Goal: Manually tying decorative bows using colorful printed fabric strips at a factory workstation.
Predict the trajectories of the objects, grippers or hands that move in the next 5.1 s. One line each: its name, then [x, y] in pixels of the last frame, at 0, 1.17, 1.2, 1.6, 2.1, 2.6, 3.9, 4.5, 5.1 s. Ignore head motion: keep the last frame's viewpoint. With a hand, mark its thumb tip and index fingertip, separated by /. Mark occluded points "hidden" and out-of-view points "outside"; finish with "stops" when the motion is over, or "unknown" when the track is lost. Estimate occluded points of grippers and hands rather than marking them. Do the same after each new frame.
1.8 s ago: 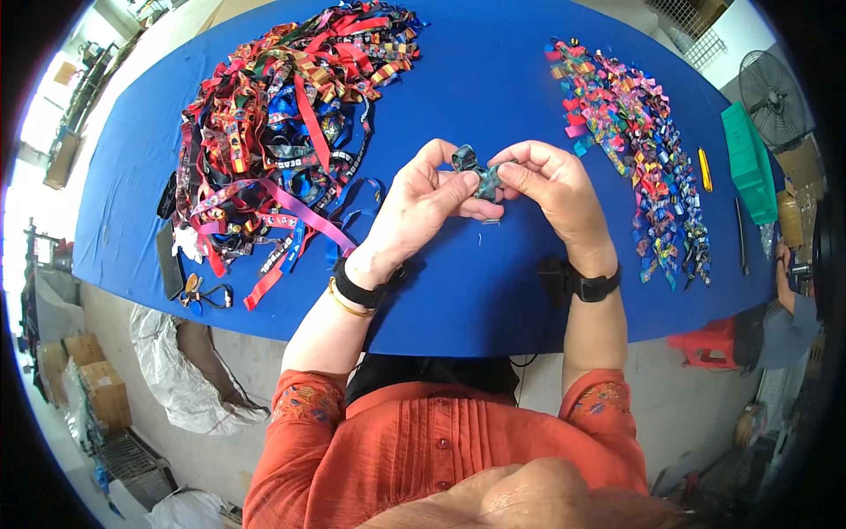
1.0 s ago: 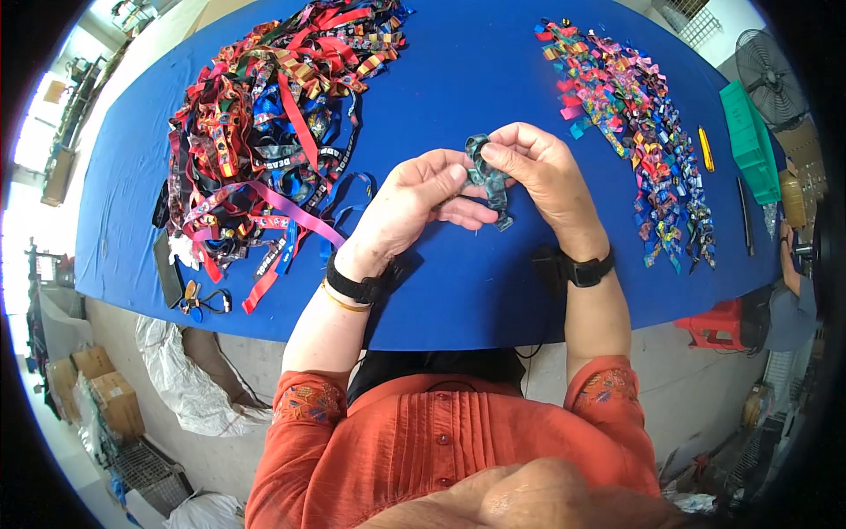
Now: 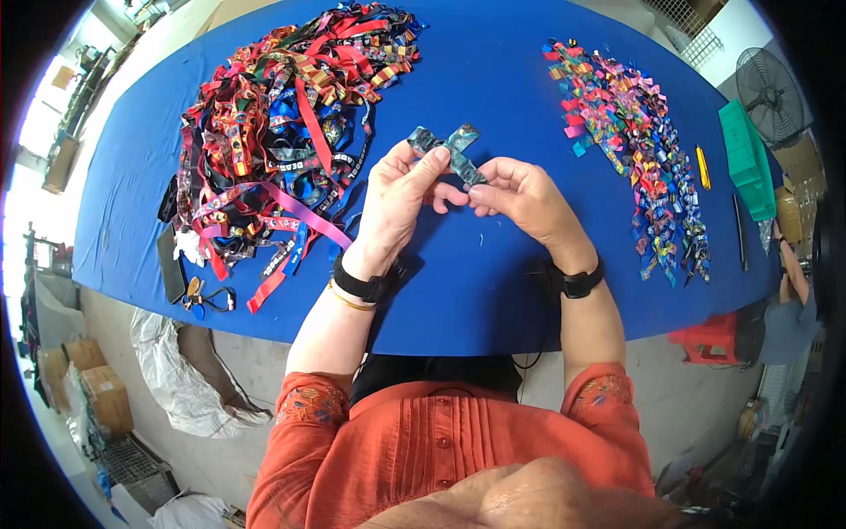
dark teal patterned ribbon bow: [446, 149] [447, 158] [450, 157] [448, 159] [455, 158] [482, 139] [465, 155] [435, 142] [465, 163]
left hand: [441, 152]/[448, 156] [442, 159]/[450, 154] [444, 161]/[453, 155] [443, 162]/[454, 157] [449, 165]/[461, 155] [457, 168]/[468, 165] [453, 163]/[452, 159] [421, 143]/[423, 152] [449, 164]/[447, 172]
right hand: [472, 190]/[470, 188] [463, 181]/[452, 167] [463, 179]/[453, 168] [458, 175]/[451, 170] [461, 167]/[456, 169] [494, 147]/[487, 147] [477, 166]/[477, 172] [487, 173]/[477, 167] [475, 175]/[467, 166]

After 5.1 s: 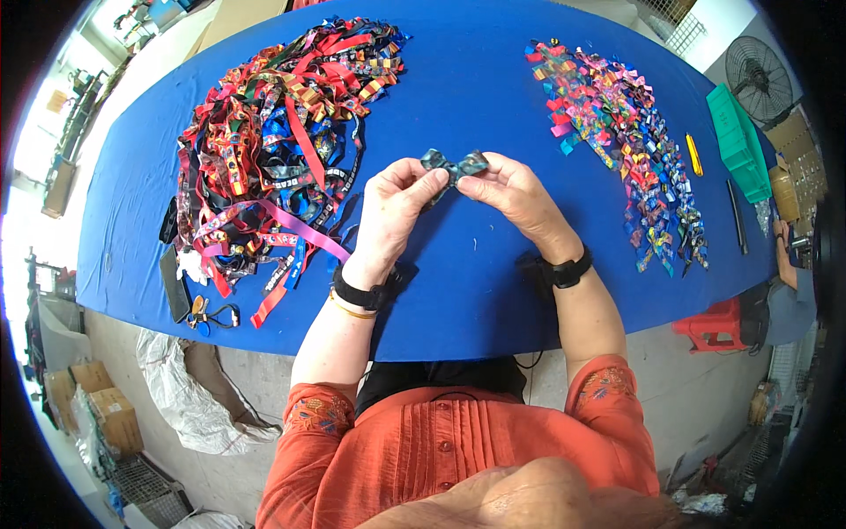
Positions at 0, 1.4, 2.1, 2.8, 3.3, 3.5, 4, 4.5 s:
dark teal patterned ribbon bow: [453, 171] [452, 178] [477, 154] [481, 152] [493, 141] [502, 138] [488, 150] [469, 166]
left hand: [438, 173]/[437, 181] [436, 168]/[437, 170] [444, 183]/[446, 176] [449, 191]/[451, 186] [451, 196]/[452, 191] [448, 192]/[449, 186] [441, 187]/[443, 185] [448, 191]/[451, 187]
right hand: [463, 182]/[456, 174] [455, 187]/[461, 191] [484, 161]/[481, 165] [489, 158]/[486, 157] [501, 147]/[501, 149] [508, 145]/[506, 145] [496, 155]/[496, 157] [478, 170]/[475, 167]

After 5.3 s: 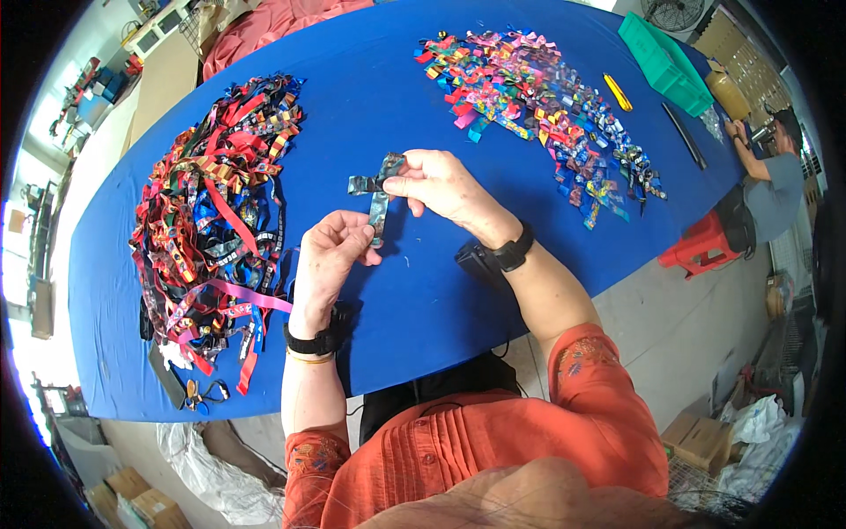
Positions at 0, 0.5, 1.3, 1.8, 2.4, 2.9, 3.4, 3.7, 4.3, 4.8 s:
dark teal patterned ribbon bow: [378, 186] [448, 122] [517, 96] [416, 145] [374, 193] [371, 214] [371, 243] [374, 219] [368, 210] [363, 212]
left hand: [371, 228]/[373, 224] [369, 225]/[372, 222] [368, 223]/[375, 224] [365, 217]/[370, 211] [381, 228]/[380, 232] [358, 214]/[360, 220] [360, 215]/[361, 211] [346, 204]/[358, 212] [348, 209]/[352, 212] [360, 217]/[360, 218]
right hand: [387, 185]/[387, 185] [459, 124]/[458, 130] [517, 98]/[518, 104] [431, 143]/[429, 143] [387, 189]/[390, 192] [379, 210]/[383, 214] [377, 240]/[383, 240] [382, 216]/[387, 218] [377, 206]/[382, 213] [373, 211]/[377, 216]

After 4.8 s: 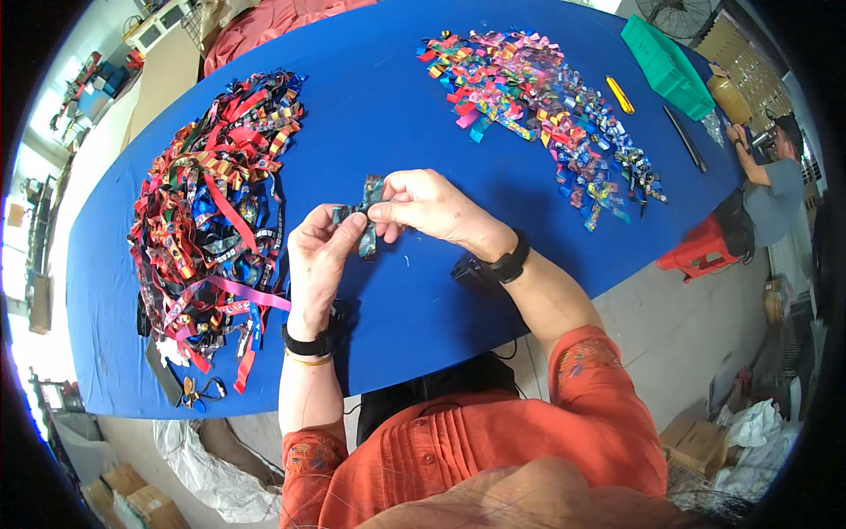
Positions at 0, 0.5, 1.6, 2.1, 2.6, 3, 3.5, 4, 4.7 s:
dark teal patterned ribbon bow: [362, 212] [360, 206] [364, 194] [385, 166] [515, 106] [496, 126] [492, 130] [493, 127] [502, 128]
left hand: [359, 217]/[359, 217] [362, 217]/[363, 218] [377, 237]/[376, 230] [380, 238]/[379, 237] [375, 234]/[379, 240] stops
right hand: [373, 210]/[377, 216] [371, 204]/[374, 210] [376, 189]/[378, 196] [399, 164]/[399, 171] [524, 108]/[520, 114] [504, 127]/[505, 134] [500, 128]/[501, 135] [501, 128]/[510, 136] [495, 177]/[502, 162]

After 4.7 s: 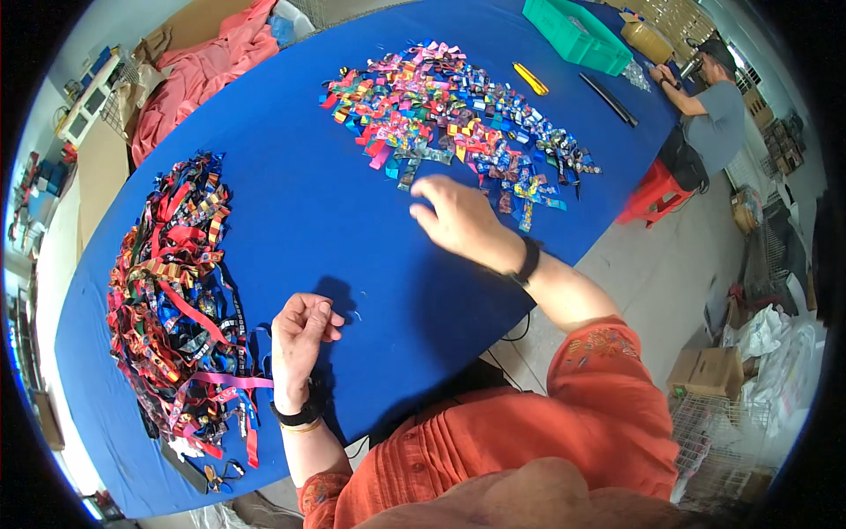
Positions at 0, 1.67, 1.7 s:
left hand: [324, 302]/[330, 306] [393, 425]/[374, 385] [393, 424]/[374, 384]
right hand: [419, 209]/[423, 192] [485, 299]/[476, 273] [485, 299]/[476, 274]

